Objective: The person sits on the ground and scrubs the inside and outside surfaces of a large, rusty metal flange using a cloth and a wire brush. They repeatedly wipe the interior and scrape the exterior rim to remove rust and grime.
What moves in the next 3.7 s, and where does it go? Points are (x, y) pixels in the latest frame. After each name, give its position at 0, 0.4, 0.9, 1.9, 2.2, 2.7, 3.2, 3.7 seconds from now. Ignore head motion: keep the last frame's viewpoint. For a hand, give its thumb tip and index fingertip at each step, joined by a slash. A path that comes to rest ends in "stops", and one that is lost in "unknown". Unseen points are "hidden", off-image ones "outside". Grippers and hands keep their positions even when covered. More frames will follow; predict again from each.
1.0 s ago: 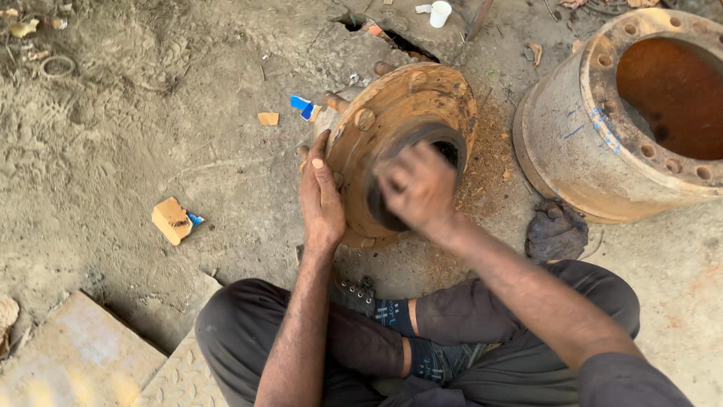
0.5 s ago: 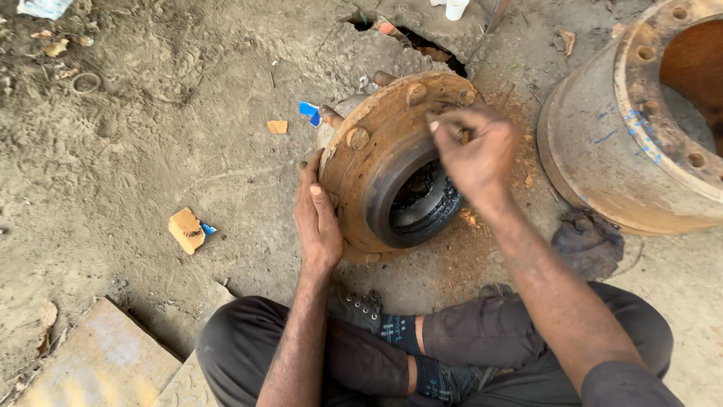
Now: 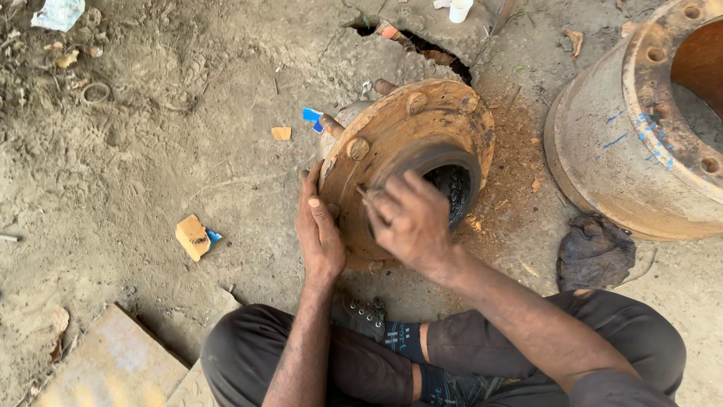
rusty flanged wheel hub: (404, 172) (401, 175) (398, 172) (401, 171) (401, 170) (399, 170) (395, 158) (381, 167)
small flat abrasive scraper: (366, 193) (457, 130) (418, 138) (438, 130) (474, 87) (491, 80) (515, 90) (410, 134)
left hand: (314, 197)/(316, 166) (314, 197)/(318, 168) (313, 194)/(316, 166) (326, 190)/(316, 167) (329, 186)/(309, 168) (322, 166)/(309, 158) (317, 104)/(307, 102) (297, 122)/(292, 121)
right hand: (368, 199)/(372, 191) (452, 131)/(455, 122) (426, 139)/(426, 132) (437, 126)/(435, 126) (478, 93)/(468, 86) (491, 87)/(481, 76) (510, 96)/(506, 97) (415, 131)/(414, 125)

